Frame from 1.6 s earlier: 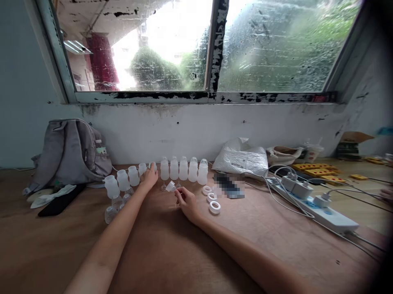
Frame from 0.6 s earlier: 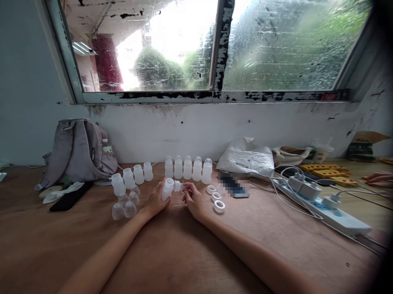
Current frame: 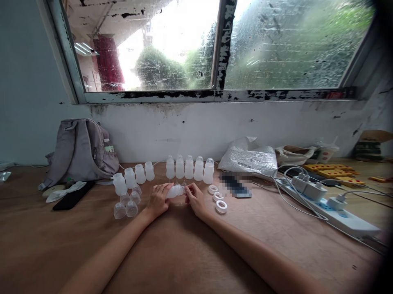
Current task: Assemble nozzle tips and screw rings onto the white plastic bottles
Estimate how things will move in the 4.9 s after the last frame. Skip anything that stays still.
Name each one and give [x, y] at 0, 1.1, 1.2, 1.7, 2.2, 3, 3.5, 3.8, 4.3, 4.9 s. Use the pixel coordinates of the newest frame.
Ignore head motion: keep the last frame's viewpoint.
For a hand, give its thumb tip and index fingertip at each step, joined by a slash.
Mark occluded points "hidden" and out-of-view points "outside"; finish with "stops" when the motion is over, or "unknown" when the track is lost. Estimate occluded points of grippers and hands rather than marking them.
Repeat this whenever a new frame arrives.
white plastic bottle: [174, 192] [173, 202] [176, 199] [180, 194] [180, 197] [179, 200] [174, 199] stops
white screw ring with nozzle tip: [182, 189] [181, 191] [182, 190] [186, 188] [186, 183] [176, 186] [174, 185] stops
clear dome cap: [136, 191] [136, 191] [136, 191] [136, 191] [137, 189] [174, 181] stops
left hand: [168, 198]/[174, 183] [179, 202]/[182, 194] [181, 203]/[182, 192] [180, 195]/[176, 188] [145, 184]/[140, 183] [175, 182]/[179, 176] [176, 184]/[180, 174] [175, 182]/[176, 175] [175, 185]/[176, 178] [176, 186]/[176, 180]
right hand: [186, 186]/[186, 190] [183, 187]/[179, 190] [184, 187]/[180, 190] [188, 184]/[184, 186] [186, 182]/[183, 183] [175, 203]/[172, 183] [171, 206]/[169, 193] [171, 209]/[170, 192] [170, 210]/[169, 190] [170, 210]/[169, 196]

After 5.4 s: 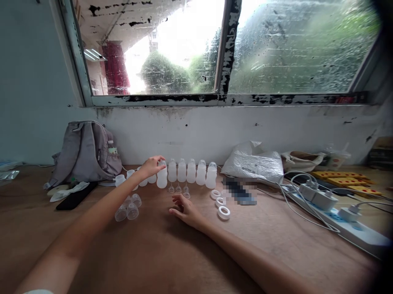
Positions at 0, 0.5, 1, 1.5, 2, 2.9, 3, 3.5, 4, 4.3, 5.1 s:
white screw ring: [216, 194] [216, 194] [216, 194] [213, 194] [210, 193] [189, 196] [187, 198] [185, 206] [185, 205] [181, 204] [185, 204]
clear nozzle tip: [187, 195] [187, 195] [187, 195] [187, 195] [187, 196] [185, 204] [182, 202] [182, 204] [185, 202] [181, 201] [185, 203]
left hand: [165, 166]/[165, 161] [165, 163]/[163, 159] [164, 167]/[164, 161] [182, 208]/[183, 203] [188, 206]/[191, 197] [178, 208]/[186, 207] [174, 204]/[181, 205] [175, 206]/[181, 205] [182, 204]/[184, 201] [180, 200]/[180, 199] [181, 206]/[184, 205]
right hand: [171, 212]/[172, 199] [171, 217]/[170, 205] [172, 214]/[170, 206] [197, 189]/[196, 189] [208, 195]/[210, 191] [193, 198]/[188, 192] [190, 202]/[185, 194] [187, 201]/[186, 200] [190, 194]/[188, 193] [185, 202]/[183, 198] [188, 204]/[189, 202]

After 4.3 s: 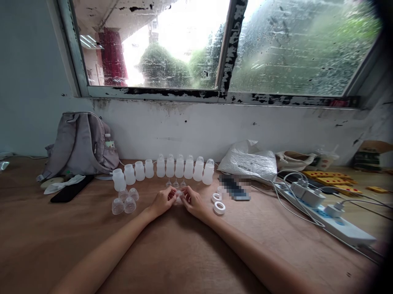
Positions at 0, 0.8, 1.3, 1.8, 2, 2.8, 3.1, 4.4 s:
white plastic bottle: [149, 169] [149, 169] [149, 169] [149, 169] [149, 169] [152, 168] [172, 195] [174, 193]
white screw ring: [179, 198] [183, 198] [181, 199] [180, 198] [181, 198] [182, 194] [183, 194] [182, 190]
clear nozzle tip: [179, 195] [183, 198] [181, 198] [181, 195] [182, 195] [185, 192] stops
left hand: [178, 195]/[178, 194] [178, 201]/[181, 199] [178, 202]/[179, 200] [175, 198]/[177, 196] [174, 201]/[180, 195] [156, 166]/[155, 168] [169, 186]/[169, 182] [172, 199]/[174, 187]
right hand: [182, 197]/[181, 193] [185, 199]/[186, 197] [184, 199]/[183, 197] [184, 190]/[182, 190] [184, 191]/[183, 194] [187, 188]/[185, 191] stops

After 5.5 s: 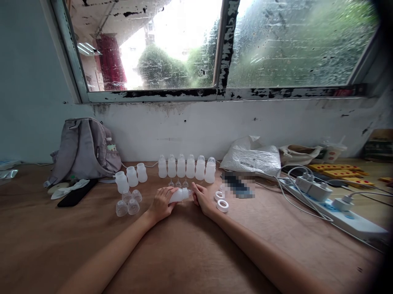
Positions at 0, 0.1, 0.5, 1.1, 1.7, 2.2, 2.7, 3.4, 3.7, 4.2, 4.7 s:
white plastic bottle: [176, 196] [175, 195] [176, 198] [180, 199] [186, 197] [184, 196] [184, 189] [184, 187] [185, 186] [179, 190] [177, 190]
white screw ring: [185, 194] [183, 190] [184, 189] [187, 188] [187, 185] [184, 184] [174, 181] [172, 181] [172, 181] [165, 182] [166, 181]
clear nozzle tip: [190, 193] [188, 188] [188, 185] [188, 182] [188, 179] [184, 179] [169, 176] [167, 178] [168, 179] hidden hidden
clear dome cap: [136, 197] [136, 197] [136, 197] [136, 197] [136, 197] [141, 193] [159, 173] [167, 179] [168, 178] [161, 179] [162, 177]
left hand: [176, 201]/[178, 189] [177, 200]/[177, 188] [181, 197]/[181, 189] [188, 199]/[187, 194] [145, 187]/[137, 186] [145, 187]/[141, 188] [155, 166]/[159, 167] [165, 174]/[167, 174] [166, 174]/[167, 174] [154, 171]/[161, 172] [158, 172]/[163, 173]
right hand: [192, 184]/[193, 192] [191, 185]/[190, 190] [188, 188]/[184, 185] [188, 183]/[184, 182] [184, 191]/[184, 180] [189, 189]/[187, 173] [185, 190]/[182, 184] [185, 191]/[181, 183] [184, 191]/[182, 183] [178, 198]/[177, 186] [176, 199]/[177, 188]

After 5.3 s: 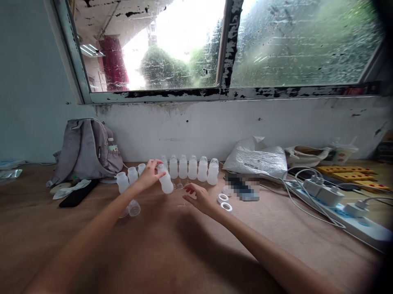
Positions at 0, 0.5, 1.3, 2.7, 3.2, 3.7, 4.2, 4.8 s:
white plastic bottle: [166, 182] [155, 172] stops
white screw ring: [162, 170] [153, 163] stops
clear dome cap: [161, 167] [153, 159] stops
white screw ring: [225, 190] [225, 190] [225, 190] [225, 190] [225, 190] [225, 190] [225, 190] [209, 189]
left hand: [165, 172]/[163, 165] [155, 163]/[154, 157] [155, 163]/[155, 155] [142, 203]/[144, 195] [143, 203]/[144, 196] [143, 205]/[146, 198] [142, 207]/[146, 199] [141, 208]/[147, 200]
right hand: [184, 196]/[184, 189] [191, 189]/[190, 186] [216, 179]/[213, 180] [227, 184]/[242, 181] [230, 183]/[244, 182] unknown

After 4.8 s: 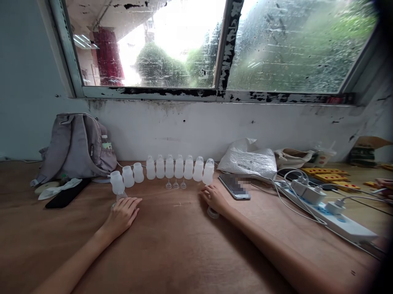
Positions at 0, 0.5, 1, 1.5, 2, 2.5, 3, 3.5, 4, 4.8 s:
white screw ring: [213, 212] [213, 212] [213, 212] [211, 207] [210, 202] [198, 196] [186, 207] stops
clear nozzle tip: [168, 185] [168, 185] [168, 185] [171, 187] [186, 208] [185, 207] [184, 208] stops
left hand: [137, 208]/[142, 200] [159, 200]/[165, 193] [165, 191]/[167, 184] [172, 192]/[171, 183] [184, 216]/[190, 206] [183, 217]/[190, 211] [175, 211]/[179, 214] [178, 213]/[185, 208] [181, 207]/[182, 204] [184, 215]/[186, 209]
right hand: [203, 192]/[201, 192] [206, 189]/[203, 189] [207, 195]/[207, 193] [199, 205]/[201, 207] [201, 200]/[198, 197] [196, 199]/[195, 191] [184, 213]/[182, 197] [185, 208]/[184, 205] [190, 199]/[186, 201] [189, 212]/[189, 210]

